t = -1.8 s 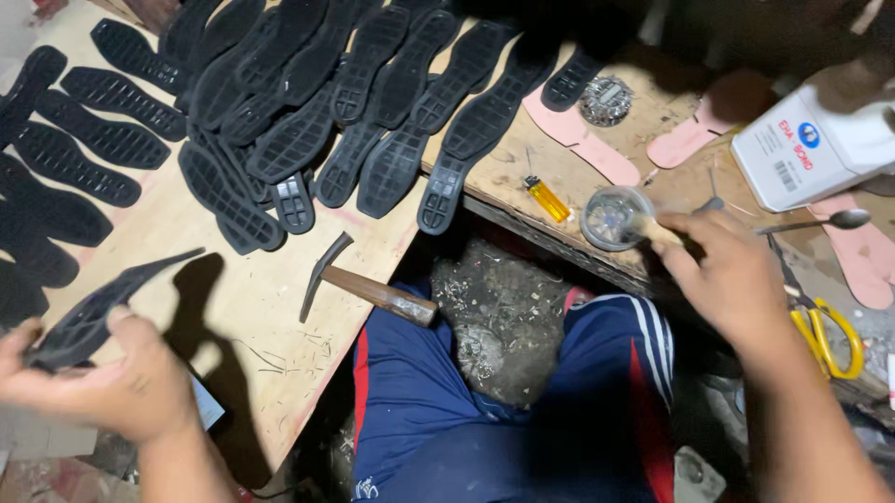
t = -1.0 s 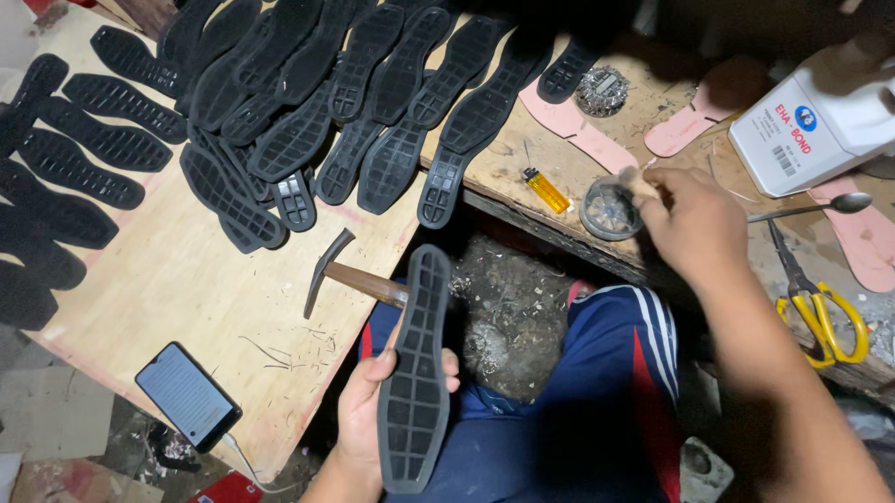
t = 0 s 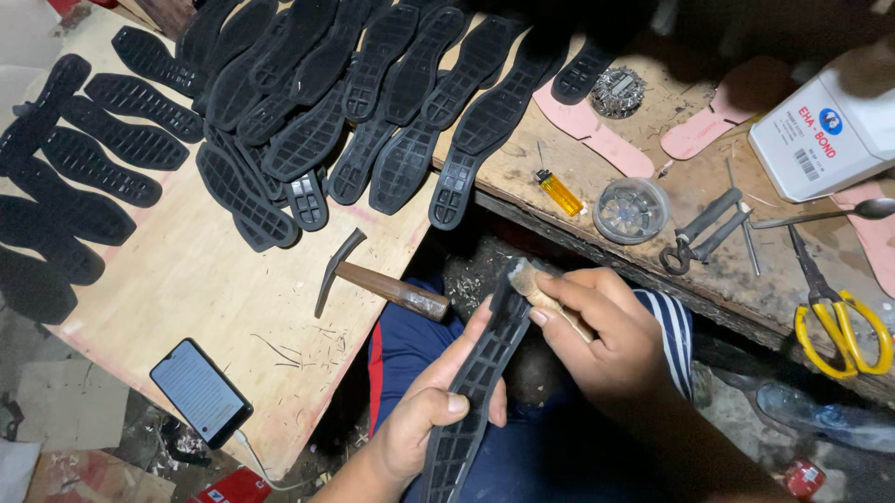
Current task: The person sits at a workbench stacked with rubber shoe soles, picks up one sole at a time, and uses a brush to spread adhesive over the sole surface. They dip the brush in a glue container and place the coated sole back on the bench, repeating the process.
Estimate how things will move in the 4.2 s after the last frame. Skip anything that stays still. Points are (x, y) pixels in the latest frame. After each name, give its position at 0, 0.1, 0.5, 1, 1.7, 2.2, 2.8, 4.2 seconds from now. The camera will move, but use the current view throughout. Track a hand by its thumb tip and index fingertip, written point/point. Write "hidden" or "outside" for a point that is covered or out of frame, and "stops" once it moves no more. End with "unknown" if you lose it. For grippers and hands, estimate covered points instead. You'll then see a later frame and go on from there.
black rubber shoe sole: (475, 384) (478, 382) (460, 372) (448, 361) (457, 335) (461, 300) (465, 280) (505, 336)
small wooden-handled glue brush: (545, 298) (548, 284) (558, 300) (557, 289) (499, 392) (500, 379) (481, 402) (518, 313)
left hand: (455, 405)/(496, 308) (453, 407)/(496, 311) (419, 376)/(480, 295) (391, 343)/(479, 287) (407, 323)/(470, 270) (410, 314)/(470, 236) (419, 294)/(461, 210) (422, 291)/(518, 259)
right hand: (545, 309)/(549, 273) (549, 307)/(556, 271) (551, 328)/(552, 299) (568, 310)/(569, 275) (523, 398)/(509, 378) (516, 392)/(502, 370) (503, 412)/(489, 385) (521, 349)/(513, 323)

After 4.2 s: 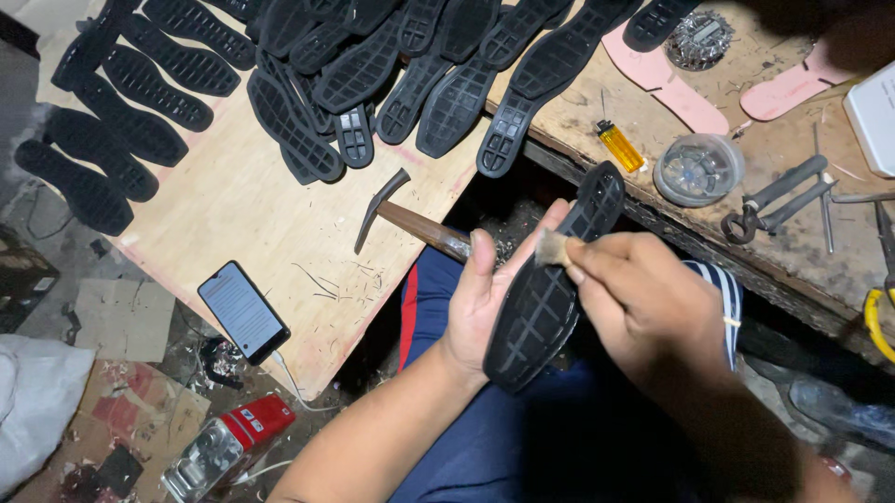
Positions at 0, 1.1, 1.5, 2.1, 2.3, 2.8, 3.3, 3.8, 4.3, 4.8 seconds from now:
black rubber shoe sole: (552, 279) (533, 282) (525, 297) (516, 238) (500, 224) (495, 217) (509, 232) (517, 246) (509, 265) (492, 288)
small wooden-handled glue brush: (571, 254) (531, 301) (606, 210) (494, 341) (520, 335) (534, 311) (542, 293) (555, 252) (520, 306) (591, 232)
left hand: (473, 223)/(574, 204) (446, 225)/(552, 213) (446, 235)/(559, 218) (443, 190)/(525, 160) (423, 180)/(507, 146) (405, 175)/(511, 145) (412, 187)/(520, 161) (437, 189)/(529, 171) (476, 220)/(536, 190) (459, 257)/(527, 219)
right hand: (569, 292)/(565, 264) (547, 305)/(527, 280) (608, 250)/(596, 227) (519, 372)/(493, 351) (535, 367)/(510, 349) (548, 349)/(527, 327) (571, 319)/(553, 295) (558, 303)/(544, 281) (556, 309)/(532, 278) (609, 263)/(599, 240)

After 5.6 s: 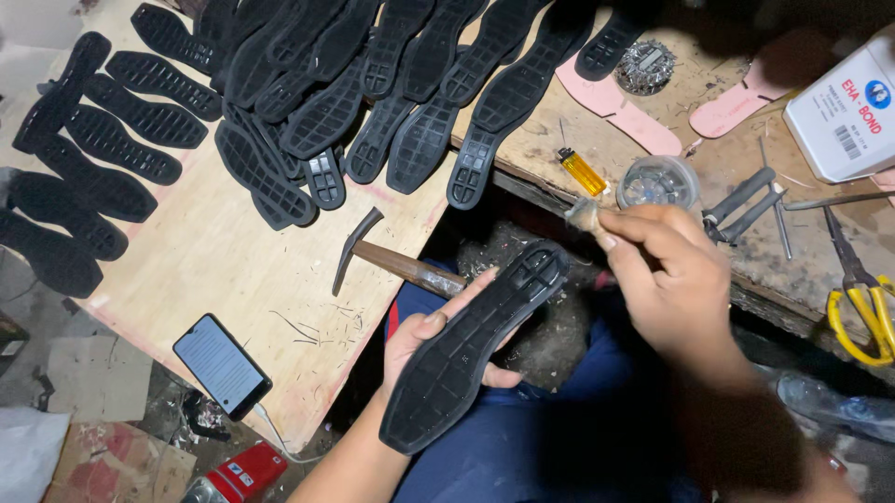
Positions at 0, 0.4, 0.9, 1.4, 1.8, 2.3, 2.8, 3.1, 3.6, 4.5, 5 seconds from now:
black rubber shoe sole: (468, 345) (446, 344) (458, 342) (472, 350) (471, 318) (477, 280) (477, 253) (496, 263) (481, 307) (517, 292) (460, 333)
small wooden-handled glue brush: (596, 221) (584, 270) (594, 247) (574, 255) (545, 277) (499, 370) (499, 339) (475, 334) (550, 233) (578, 278) (490, 343)
left hand: (437, 321)/(498, 273) (414, 318)/(478, 266) (420, 316)/(484, 267) (433, 321)/(508, 274) (414, 300)/(499, 243) (427, 265)/(498, 212) (436, 237)/(482, 184) (459, 248)/(505, 195) (439, 294)/(500, 228) (484, 376)/(536, 293) (417, 322)/(472, 264)
right hand: (605, 242)/(601, 221) (600, 286)/(590, 265) (599, 271)/(597, 250) (594, 267)/(595, 246) (557, 309)/(552, 287) (527, 379)/(510, 364) (514, 378)/(498, 364) (492, 374)/(479, 363) (540, 280)/(527, 260) (580, 290)/(582, 265) (517, 343)/(505, 324)

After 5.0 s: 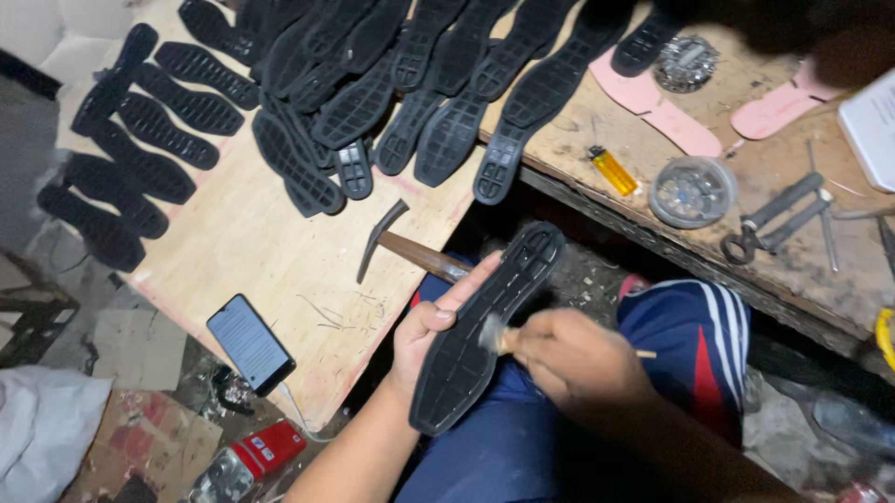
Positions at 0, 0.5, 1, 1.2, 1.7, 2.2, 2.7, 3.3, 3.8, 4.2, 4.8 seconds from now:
black rubber shoe sole: (482, 328) (317, 303) (280, 302) (250, 201) outside outside outside stops
small wooden-handled glue brush: (512, 340) (651, 293) (650, 297) (648, 300) (650, 308) (651, 312) (638, 301) (636, 296) (638, 297) (728, 222) (657, 289)
black rubber shoe sole: (295, 161) (295, 161) (295, 161) (295, 161) (295, 161) (295, 161) (282, 155) (230, 230) (386, 277) (480, 363) (381, 330)
left hand: (440, 315)/(497, 260) (273, 307)/(311, 281) (287, 331)/(267, 288) (258, 260)/(224, 222) outside outside (335, 178)/(276, 173) (163, 243)/(158, 228) (326, 191)/(384, 184) (458, 288)/(508, 287) (366, 297)/(386, 274)
right hand: (539, 342)/(528, 322) (664, 291)/(648, 282) (655, 298)/(632, 283) (651, 295)/(625, 283) (634, 275)/(612, 270) (621, 281)/(606, 277) (629, 286)/(602, 271) (641, 297)/(620, 283) (644, 305)/(630, 290) (735, 243)/(737, 219) (671, 299)/(658, 281)

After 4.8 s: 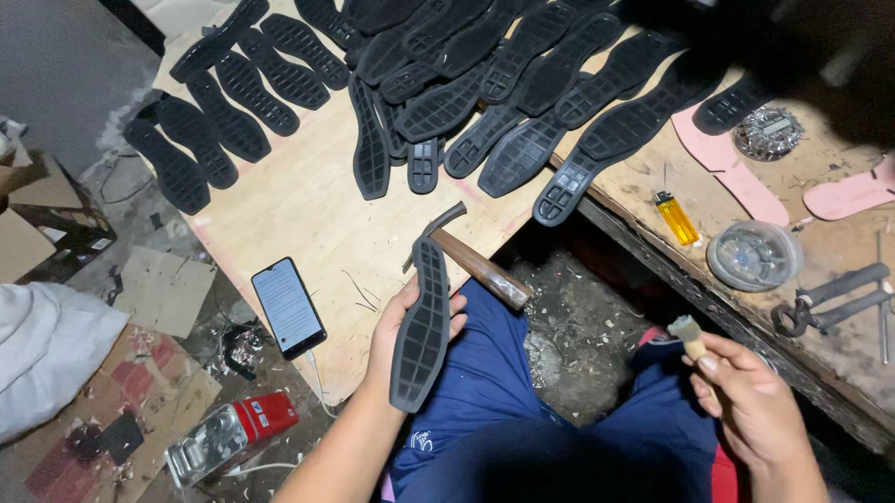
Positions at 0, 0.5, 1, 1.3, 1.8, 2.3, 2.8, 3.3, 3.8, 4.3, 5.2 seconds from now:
small wooden-handled glue brush: (695, 347) (794, 256) (762, 247) (793, 256) (645, 332) (663, 324) (659, 305) (668, 307) (643, 330) (569, 391) (568, 386)
black rubber shoe sole: (422, 324) (491, 372) (508, 379) (530, 366) (559, 368) (552, 376) (559, 386) (560, 342) (566, 334) (579, 299) (576, 301)
left hand: (414, 289)/(435, 272) (481, 348)/(520, 301) (498, 362)/(537, 304) (514, 346)/(563, 294) (542, 355)/(593, 293) (533, 365)/(602, 311) (539, 379)/(598, 319) (508, 332)/(593, 290) (511, 328)/(599, 283) (530, 292)/(604, 243) (551, 277)/(599, 245)
right hand: (709, 359)/(697, 339) (804, 270)/(816, 258) (766, 261)/(768, 243) (796, 262)/(805, 244) (653, 359)/(651, 324) (673, 343)/(678, 313) (658, 336)/(665, 309) (677, 332)/(688, 301) (644, 367)/(643, 338) (590, 399)/(585, 388) (584, 405)/(586, 402)

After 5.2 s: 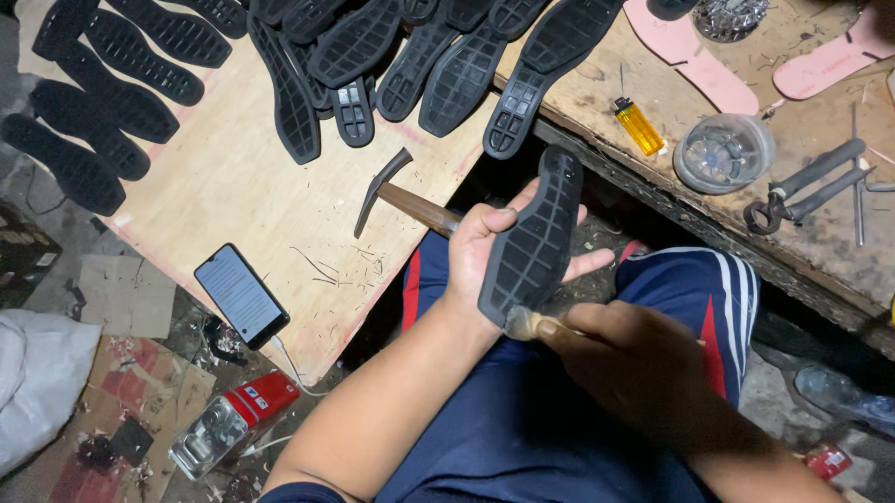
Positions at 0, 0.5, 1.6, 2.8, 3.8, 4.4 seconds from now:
small wooden-handled glue brush: (543, 327) (529, 321) (593, 238) (557, 251) (507, 320) (535, 295)
black rubber shoe sole: (534, 240) (550, 241) (528, 263) (531, 258) (507, 204) (495, 195)
left hand: (506, 218)/(554, 172) (525, 232)/(571, 167) (449, 215)/(558, 189) (468, 209)/(558, 185) (431, 162)/(504, 128) (409, 158)/(501, 112)
right hand: (561, 343)/(562, 340) (552, 343)/(535, 324) (611, 266)/(598, 233) (569, 274)/(557, 242) (538, 355)/(503, 324) (551, 326)/(541, 306)

